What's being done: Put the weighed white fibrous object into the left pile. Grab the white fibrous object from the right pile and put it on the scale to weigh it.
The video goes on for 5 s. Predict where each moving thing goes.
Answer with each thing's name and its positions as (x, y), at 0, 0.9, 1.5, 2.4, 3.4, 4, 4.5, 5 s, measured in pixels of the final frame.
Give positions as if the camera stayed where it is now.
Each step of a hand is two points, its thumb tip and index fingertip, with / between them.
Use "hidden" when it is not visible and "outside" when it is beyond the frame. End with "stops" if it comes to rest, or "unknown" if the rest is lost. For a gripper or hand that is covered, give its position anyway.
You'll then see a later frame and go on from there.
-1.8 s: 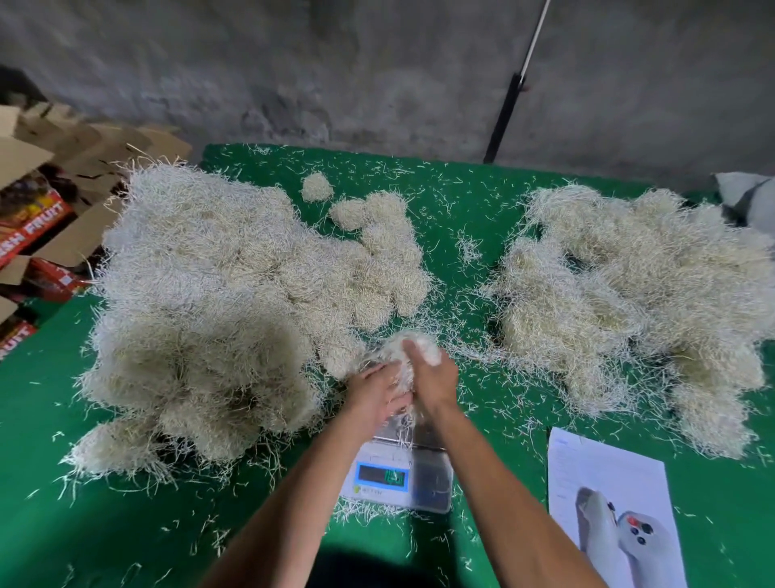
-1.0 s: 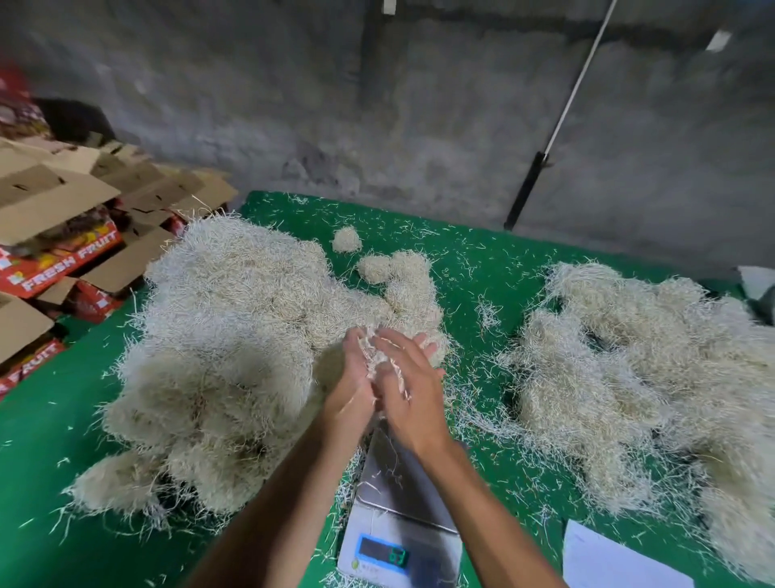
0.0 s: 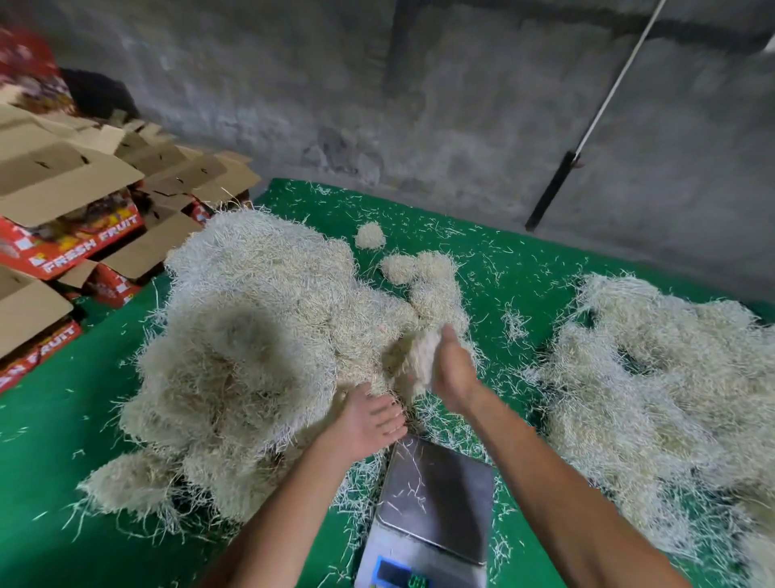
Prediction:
white fibrous bundle: (425, 356) (367, 271) stops
white fibrous bundle: hidden hidden (574, 392) (675, 270) (663, 256) (663, 235) (637, 252) (563, 210)
left hand: (371, 384)/(394, 403) (535, 399)/(537, 406) (583, 387)/(574, 372) (688, 274)/(661, 253) (660, 245)/(620, 229) (736, 198)/(668, 193) (685, 247)/(659, 255) (555, 204)/(524, 211)
right hand: (441, 325)/(416, 349) (566, 417)/(584, 395) (582, 402)/(596, 388) (717, 285)/(726, 269) (721, 276)/(727, 259) (763, 275)/(767, 261) (725, 299)/(721, 287) (758, 302)/(749, 302)

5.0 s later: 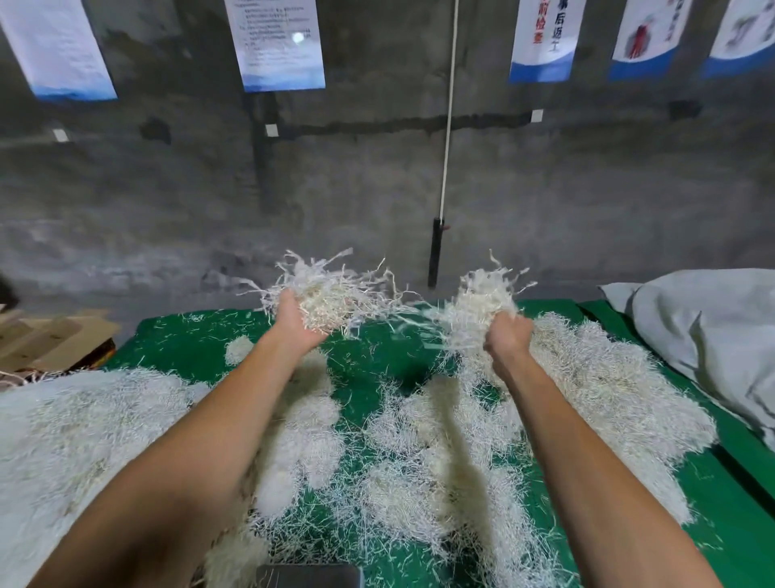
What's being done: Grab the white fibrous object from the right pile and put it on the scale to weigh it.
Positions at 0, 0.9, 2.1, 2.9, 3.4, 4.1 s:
white fibrous bundle: (329, 296) (314, 289) (327, 440) (273, 555) outside outside
left hand: (309, 296)/(300, 305) (300, 285)/(315, 284) (252, 442)/(288, 448) (225, 572)/(244, 568) outside outside
right hand: (499, 323)/(502, 323) (362, 382)/(361, 400) (311, 439)/(334, 426) (253, 537)/(274, 547) outside outside

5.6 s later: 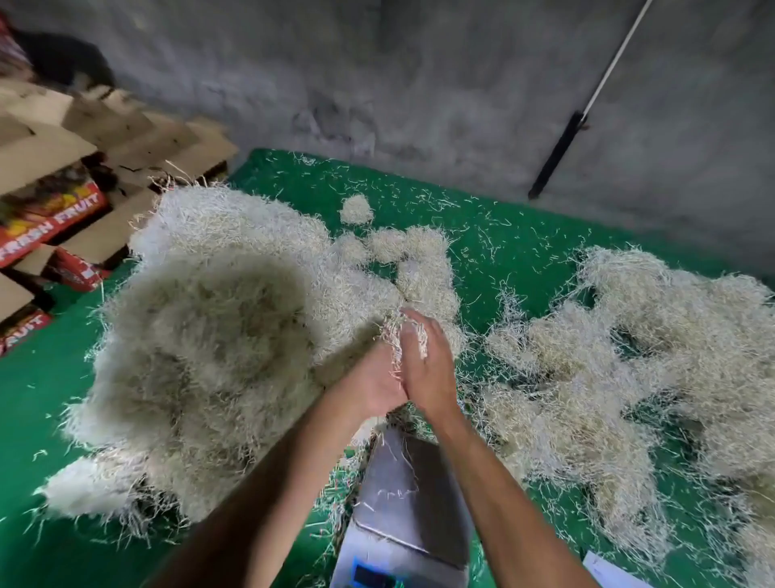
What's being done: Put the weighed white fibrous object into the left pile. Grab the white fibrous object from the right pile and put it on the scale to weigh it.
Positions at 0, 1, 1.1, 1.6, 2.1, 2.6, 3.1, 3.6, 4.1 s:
white fibrous bundle: hidden hidden hidden hidden (625, 394) (605, 391) (638, 322) (648, 272) (689, 250)
left hand: (406, 342)/(409, 344) (437, 339)/(456, 362) (464, 351)/(479, 376) (506, 360)/(508, 380) (612, 404)/(608, 407) (615, 378)/(588, 365) (722, 330)/(636, 290) (697, 244)/(666, 208) (726, 228)/(673, 214)
right hand: (407, 324)/(406, 306) (488, 359)/(479, 340) (493, 395)/(493, 382) (569, 431)/(544, 383) (664, 372)/(656, 369) (640, 403)/(647, 393) (663, 353)/(724, 289) (650, 331)/(671, 307) (641, 312)/(646, 310)

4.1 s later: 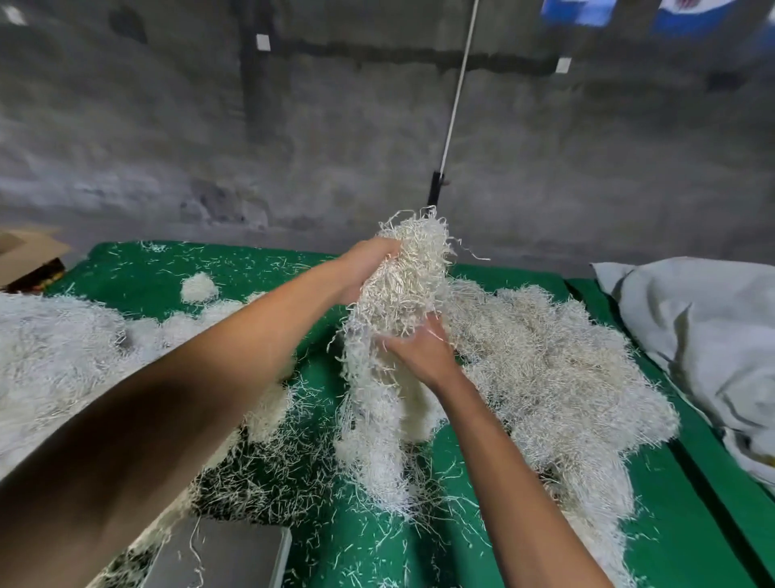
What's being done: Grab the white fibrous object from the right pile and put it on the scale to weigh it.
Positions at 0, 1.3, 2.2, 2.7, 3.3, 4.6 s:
white fibrous bundle: (403, 279) (369, 296) (381, 323) (364, 320) (361, 303) (304, 333)
left hand: (403, 258)/(387, 251) (393, 282)/(375, 279) (399, 304)/(364, 286) (377, 303)/(355, 291) (347, 262)/(334, 266) (316, 291)/(292, 310)
right hand: (381, 339)/(402, 335) (388, 326)/(416, 286) (424, 316)/(432, 326) (454, 324)/(460, 328) (404, 325)/(404, 324) (329, 349)/(337, 362)

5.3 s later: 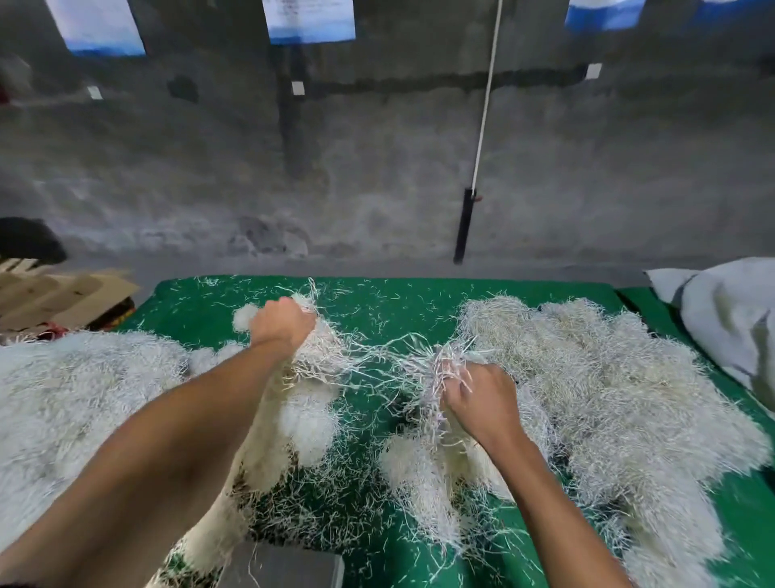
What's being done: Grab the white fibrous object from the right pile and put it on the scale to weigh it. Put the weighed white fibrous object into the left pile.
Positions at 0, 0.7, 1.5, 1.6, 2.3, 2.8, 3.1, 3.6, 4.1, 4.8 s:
white fibrous bundle: (317, 343) (261, 302) (282, 327) (260, 356) (278, 441) (262, 553) outside outside outside (293, 577)
left hand: (315, 308)/(303, 327) (238, 276)/(232, 294) (245, 286)/(223, 313) (232, 321)/(201, 344) (235, 421)/(250, 425) outside/(204, 564) outside outside outside (263, 567)/(264, 562)
right hand: (455, 381)/(459, 398) (507, 420)/(517, 417) (306, 402)/(307, 428) (365, 396)/(357, 421) (230, 447)/(262, 432) outside/(270, 548) outside outside outside outside/(298, 570)

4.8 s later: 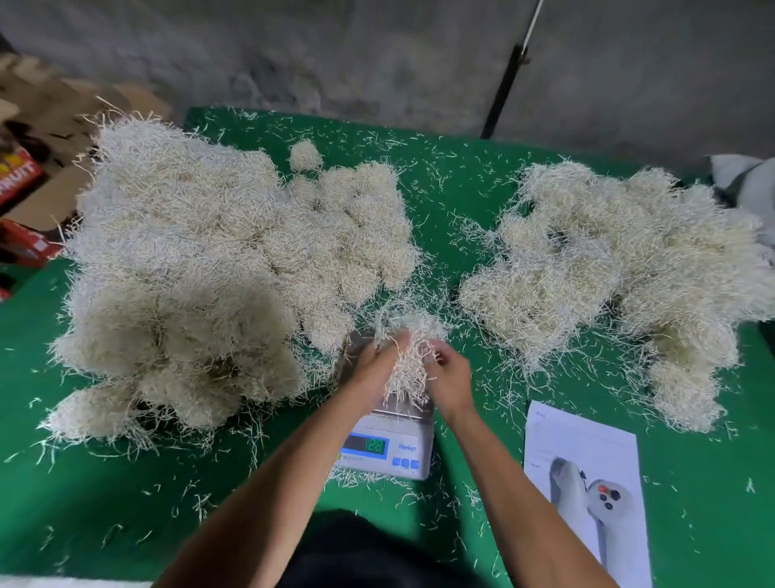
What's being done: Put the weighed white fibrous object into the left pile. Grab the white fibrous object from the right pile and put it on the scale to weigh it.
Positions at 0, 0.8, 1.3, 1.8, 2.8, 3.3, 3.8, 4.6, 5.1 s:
white fibrous bundle: (409, 352) (343, 299) (381, 308) (352, 304) (384, 303) (377, 363) (377, 363) (377, 363) (376, 345)
left hand: (411, 331)/(386, 340) (314, 305)/(318, 302) (364, 294)/(364, 306) (324, 289)/(338, 299) (347, 271)/(346, 294) (327, 348)/(335, 348) (302, 459)/(303, 422) (311, 424)/(303, 411) (376, 329)/(339, 324)
right hand: (427, 358)/(425, 342) (519, 260)/(513, 260) (405, 315)/(412, 271) (499, 279)/(493, 278) (396, 277)/(419, 260) (453, 368)/(461, 370) (443, 452)/(458, 421) (447, 433)/(453, 419) (387, 341)/(398, 336)

